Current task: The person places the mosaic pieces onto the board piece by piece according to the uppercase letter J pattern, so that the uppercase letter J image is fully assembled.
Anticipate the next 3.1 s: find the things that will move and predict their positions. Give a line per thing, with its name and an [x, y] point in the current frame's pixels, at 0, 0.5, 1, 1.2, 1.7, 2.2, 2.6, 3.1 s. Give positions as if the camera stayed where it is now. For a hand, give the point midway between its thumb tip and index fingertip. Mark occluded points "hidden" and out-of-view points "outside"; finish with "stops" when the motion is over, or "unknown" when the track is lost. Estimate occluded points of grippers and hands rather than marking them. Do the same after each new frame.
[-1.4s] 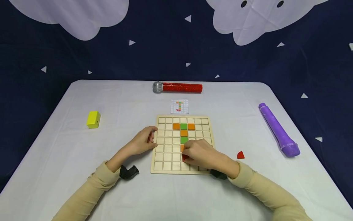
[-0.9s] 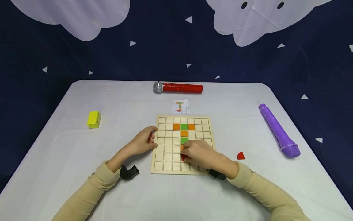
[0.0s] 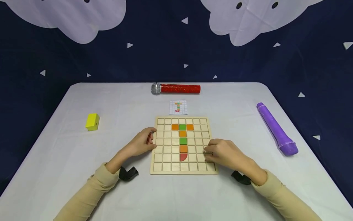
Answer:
red quarter-circle mosaic piece: hidden hidden [239, 155] [239, 155] [234, 154] [218, 151] [200, 153] [186, 154]
right hand: [206, 155] [226, 155] [241, 158] [242, 158] [234, 157] [218, 153] [202, 155] [188, 156]

